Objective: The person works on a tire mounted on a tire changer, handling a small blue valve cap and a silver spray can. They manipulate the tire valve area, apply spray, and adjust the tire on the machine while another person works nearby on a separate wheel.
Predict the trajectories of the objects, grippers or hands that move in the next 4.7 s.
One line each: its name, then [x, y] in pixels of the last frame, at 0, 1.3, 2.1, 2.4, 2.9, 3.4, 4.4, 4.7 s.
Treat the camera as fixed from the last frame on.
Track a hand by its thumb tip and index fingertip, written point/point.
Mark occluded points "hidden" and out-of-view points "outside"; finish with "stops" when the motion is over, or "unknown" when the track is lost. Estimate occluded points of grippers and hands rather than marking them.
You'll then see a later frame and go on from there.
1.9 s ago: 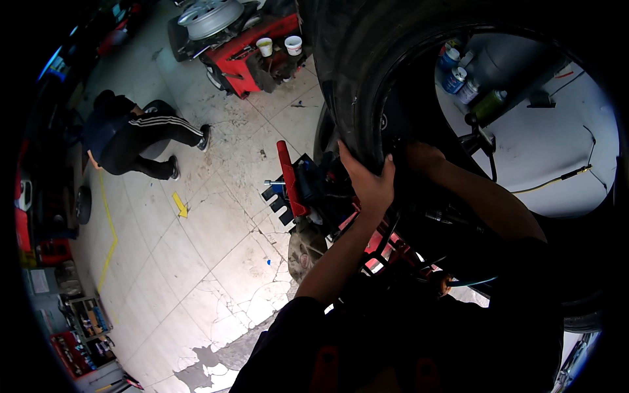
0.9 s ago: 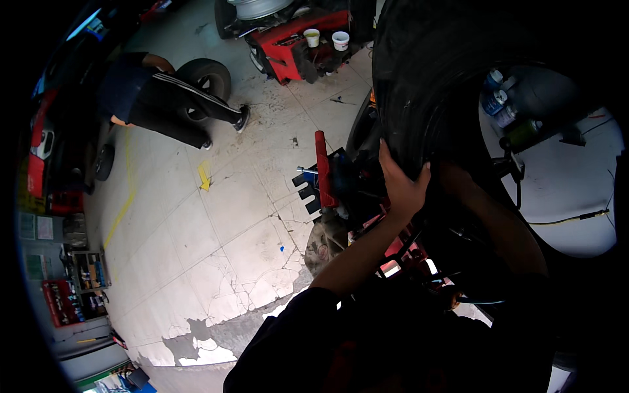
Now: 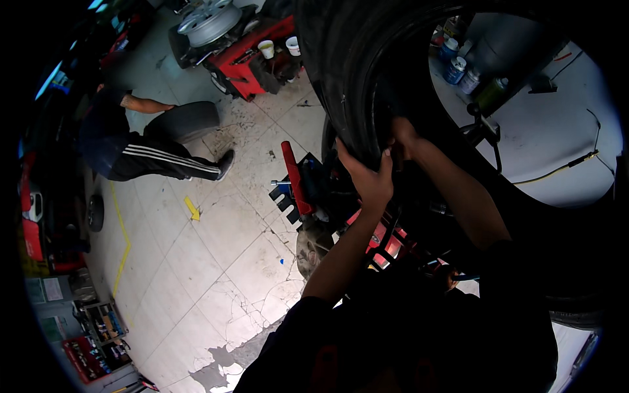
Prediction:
wooden-handled patch roller tool: [395, 149] [399, 151] [405, 146] [408, 159] [406, 166] [408, 172] [336, 222] [322, 240]
left hand: [379, 150]/[340, 138] [385, 152]/[342, 139] [383, 149]/[338, 137] [387, 153]/[341, 139] [384, 151]/[338, 140] [384, 151]/[338, 140] [322, 215]/[351, 187] [310, 209]/[321, 211]
right hand: [386, 123]/[381, 132] [385, 123]/[384, 130] [392, 124]/[394, 130] [391, 135]/[393, 141] [388, 141]/[387, 146] [387, 143]/[382, 150] [345, 236]/[319, 165] [387, 209]/[362, 144]

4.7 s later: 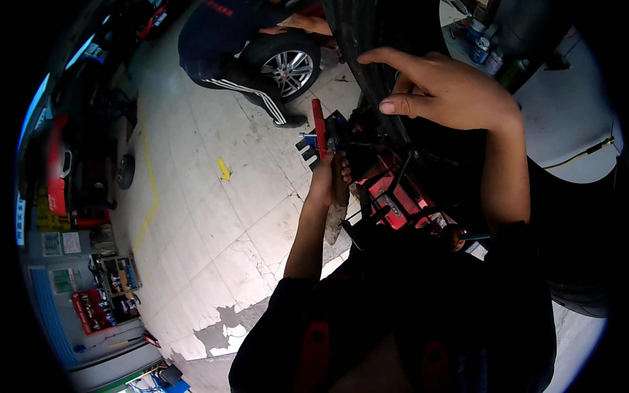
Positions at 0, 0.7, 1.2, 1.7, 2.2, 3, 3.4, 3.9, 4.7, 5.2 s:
silver can with pale label: [493, 63] [493, 63] [493, 63] [492, 68] [466, 72] [347, 212] [342, 283] [346, 261] [314, 183] [307, 182]
metal screw cap with brush applicator: hidden hidden hidden hidden [506, 55] hidden hidden hidden [337, 180] [337, 145]
wooden-handled patch roller tool: [338, 174] [358, 163] [328, 163] [344, 154] [344, 154] hidden hidden hidden hidden hidden
left hand: [332, 151]/[343, 155] [369, 170]/[374, 172] [373, 201]/[370, 198] [369, 192]/[368, 192] [374, 179]/[369, 162] [382, 203]/[367, 166] [352, 249]/[400, 209] [336, 269]/[359, 214] [339, 190]/[303, 164] [335, 187]/[295, 164]
right hand: [383, 110]/[366, 62] [437, 44]/[435, 44] [505, 58]/[506, 54] [498, 62]/[500, 58] [502, 60]/[503, 56] [349, 169]/[361, 161] [373, 244]/[366, 226] [348, 254]/[323, 249] [357, 187]/[327, 173] [343, 157]/[342, 131]

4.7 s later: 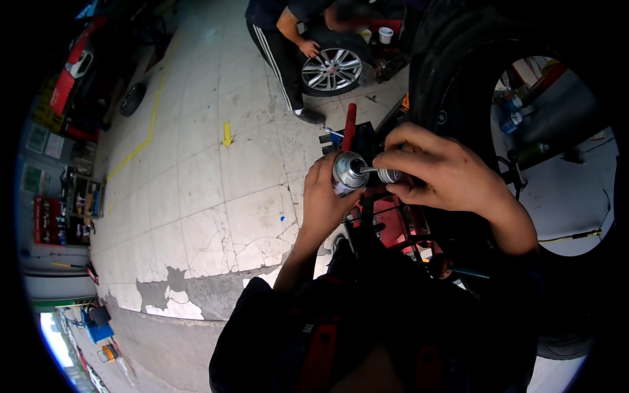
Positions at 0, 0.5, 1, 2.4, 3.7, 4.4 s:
silver can with pale label: [348, 173] [343, 169] [335, 166] [366, 191] stops
metal screw cap with brush applicator: [387, 174] [397, 145] [375, 187] [471, 120] [456, 117] [464, 119]
left hand: [360, 189]/[339, 152] [360, 185]/[331, 150] [352, 180]/[325, 150] [378, 201]/[358, 175] stops
right hand: [400, 188]/[384, 164] [398, 157]/[406, 135] [391, 202]/[380, 199] [465, 124]/[468, 117] [450, 122]/[457, 118] [460, 116]/[470, 120]

